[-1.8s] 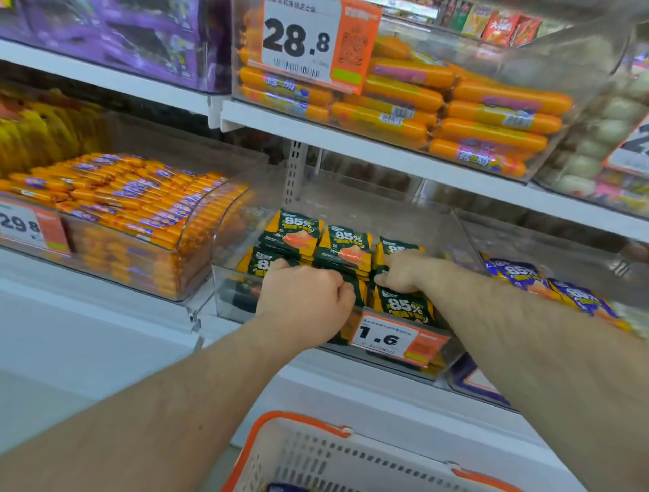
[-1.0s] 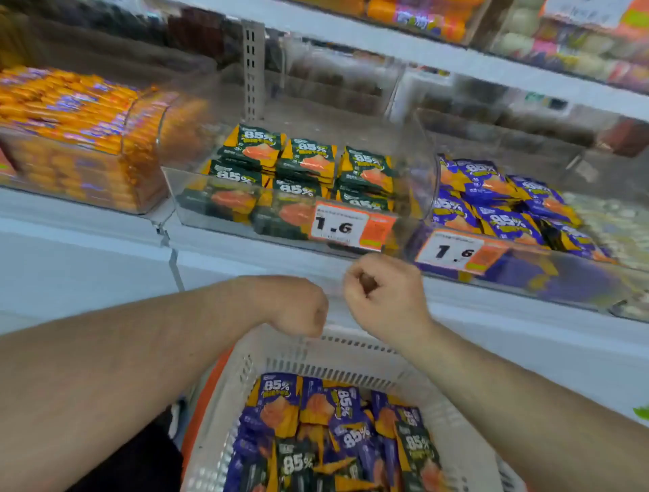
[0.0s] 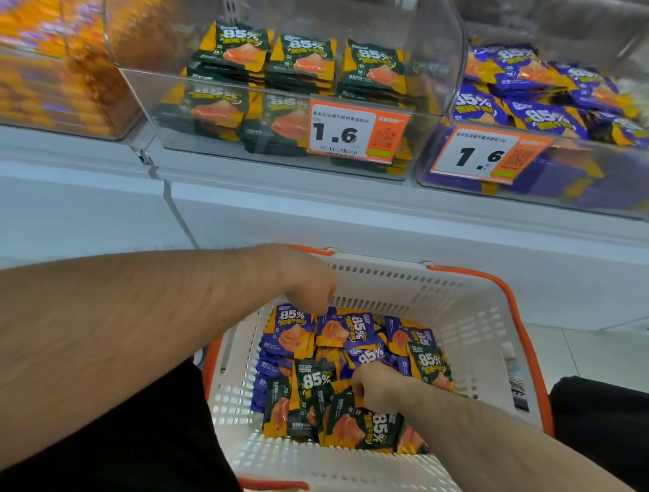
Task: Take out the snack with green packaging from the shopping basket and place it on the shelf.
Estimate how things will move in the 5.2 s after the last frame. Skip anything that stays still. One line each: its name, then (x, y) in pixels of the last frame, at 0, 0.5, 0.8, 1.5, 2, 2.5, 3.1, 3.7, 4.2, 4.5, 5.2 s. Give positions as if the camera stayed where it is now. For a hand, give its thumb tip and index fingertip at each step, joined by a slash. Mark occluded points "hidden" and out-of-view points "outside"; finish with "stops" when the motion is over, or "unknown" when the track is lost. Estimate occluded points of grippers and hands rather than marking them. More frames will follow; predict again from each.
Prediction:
green snack packet: (359, 421) (338, 295) (315, 187) (262, 2) (205, 76) (212, 92) stops
green snack packet: (313, 387) (313, 387) (313, 387) (313, 387) (313, 387) (313, 387) (313, 387) (310, 362) (308, 228) (294, 118) (278, 81)
left hand: (326, 302)/(331, 300) (345, 290)/(342, 271) (312, 200)/(321, 177) outside (143, 6)/outside (279, 135)/(274, 149) (317, 290)/(307, 290) (314, 271)/(307, 271) (293, 218)/(300, 190) (275, 134)/(274, 115) (187, 16)/(204, 26)
right hand: (373, 396)/(359, 400) (352, 260)/(348, 246) (372, 175)/(377, 163) (302, 6)/outside (223, 95)/(237, 104) (287, 14)/(281, 49) (328, 349)/(334, 355) (326, 341)/(324, 342) (341, 198)/(341, 197) (346, 93)/(357, 61) (317, 83)/(304, 74)

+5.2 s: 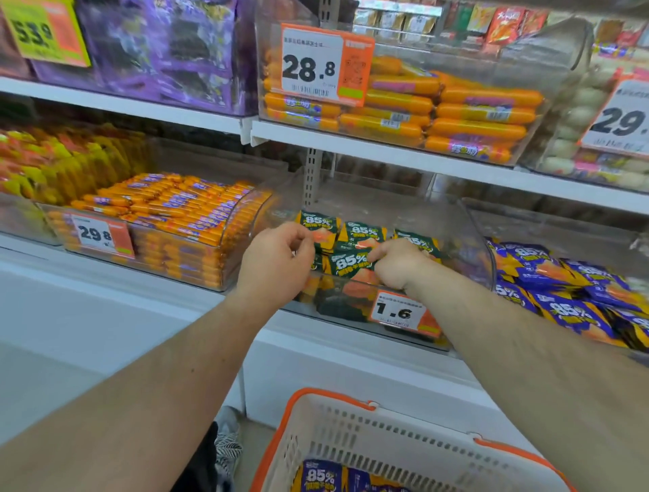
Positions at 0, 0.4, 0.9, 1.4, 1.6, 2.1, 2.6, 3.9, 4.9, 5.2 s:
green snack packet: (352, 268) (350, 277) (352, 280) stops
left hand: (306, 235)/(314, 238) (321, 256)/(329, 255) (355, 303)/(352, 308) (375, 458)/(374, 466) (380, 452)/(377, 461) (375, 449)/(376, 453) (363, 451)/(362, 452) (384, 228)/(374, 266) (381, 410)/(368, 417) (389, 419)/(378, 428)
right hand: (377, 266)/(367, 257) (359, 269)/(354, 270) (368, 245)/(371, 264) outside outside outside outside (443, 261)/(414, 243) (411, 409)/(411, 424) outside/(386, 475)

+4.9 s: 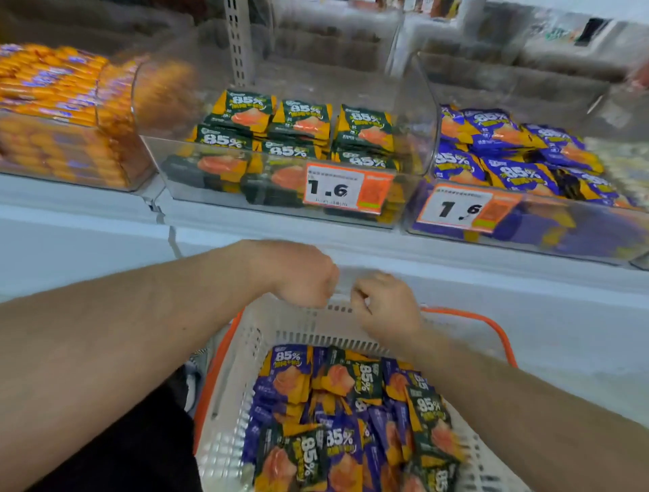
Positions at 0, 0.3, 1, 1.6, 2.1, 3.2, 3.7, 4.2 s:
green snack packet: (351, 375) (340, 364) (347, 315) (312, 168) (280, 79) (235, 94) (242, 104) (242, 104)
left hand: (322, 292)/(312, 300) (334, 300)/(322, 308) (315, 300)/(298, 268) (297, 198)/(318, 173) (244, 131)/(227, 95) (225, 102)/(224, 108) (287, 327)/(260, 326) (307, 335)/(304, 334)
right hand: (356, 288)/(357, 302) (338, 374)/(345, 348) (347, 310)/(339, 304) (388, 203)/(379, 219) (322, 102)/(323, 65) (247, 94)/(260, 107) (312, 247)/(314, 260) (318, 440)/(320, 416)

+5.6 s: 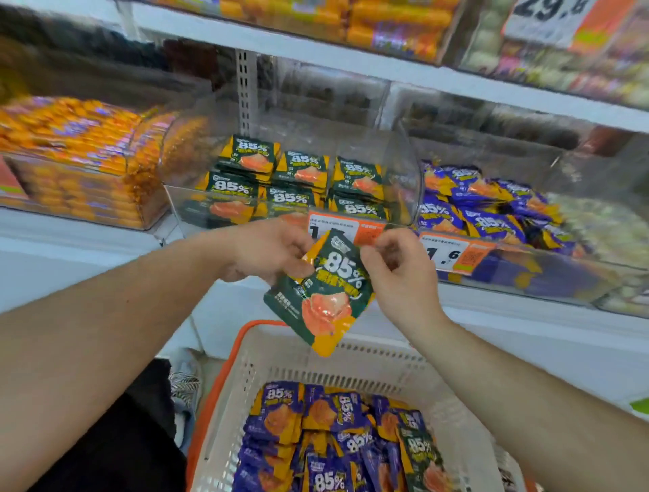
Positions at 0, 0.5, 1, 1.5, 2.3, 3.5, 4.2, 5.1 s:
green snack packet: (322, 291) (317, 152) (295, 163) (296, 161) (303, 165) stops
green snack packet: (424, 460) hidden hidden hidden hidden hidden (355, 351) (336, 143)
left hand: (310, 274)/(312, 274) (278, 154)/(277, 172) (261, 172)/(263, 181) (262, 172)/(261, 185) (329, 247)/(318, 259) (368, 373)/(363, 379) (341, 321)/(349, 311) (285, 163)/(289, 167)
right hand: (361, 250)/(373, 251) (347, 169)/(342, 153) (296, 172)/(312, 169) (286, 177)/(291, 161) (333, 142)/(326, 153) (413, 446)/(412, 456) (360, 322)/(366, 324) (320, 144)/(364, 148)

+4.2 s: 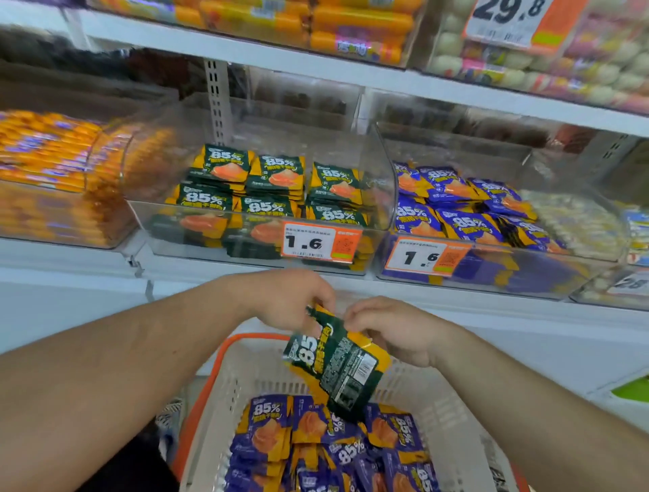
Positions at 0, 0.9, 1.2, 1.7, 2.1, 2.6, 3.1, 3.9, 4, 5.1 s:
green snack packet: (338, 362) (311, 153) (322, 172) (335, 177) (321, 170) (338, 180) stops
green snack packet: outside outside outside outside outside outside outside (307, 330) (304, 315) (220, 169)
left hand: (323, 331)/(330, 321) (257, 171)/(261, 175) (270, 182)/(266, 194) (274, 183)/(266, 200) (298, 194)/(299, 203) (348, 382)/(341, 386) (349, 403)/(338, 417) (280, 334)/(274, 332) (277, 307)/(273, 306) (121, 161)/(126, 157)
right hand: (342, 331)/(347, 334) (289, 152)/(336, 154) (303, 165)/(339, 157) (312, 198)/(319, 189) (316, 172)/(313, 177) (388, 314)/(381, 321) outside (331, 348)/(327, 329) (326, 349)/(321, 326) (235, 168)/(239, 156)

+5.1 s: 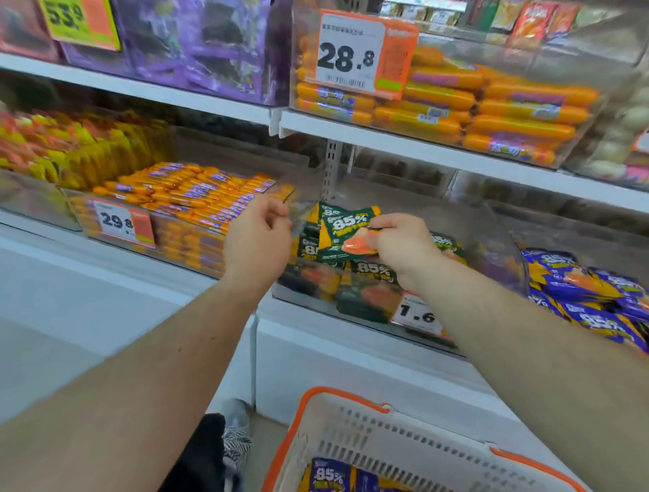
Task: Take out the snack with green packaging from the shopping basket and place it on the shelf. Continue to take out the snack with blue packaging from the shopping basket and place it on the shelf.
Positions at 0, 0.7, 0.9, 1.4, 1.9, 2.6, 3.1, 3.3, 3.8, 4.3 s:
green snack packet: (347, 232) (320, 256) stops
left hand: (279, 220)/(288, 218) (298, 233)/(310, 231) (307, 241)/(318, 240) (327, 250)/(337, 249) (428, 414)/(438, 425) outside outside outside/(540, 486) outside (597, 299)/(565, 296)
right hand: (358, 232)/(363, 222) (323, 245)/(329, 258) (331, 253)/(329, 267) (348, 229)/(338, 239) (475, 388)/(469, 413) outside outside outside outside outside

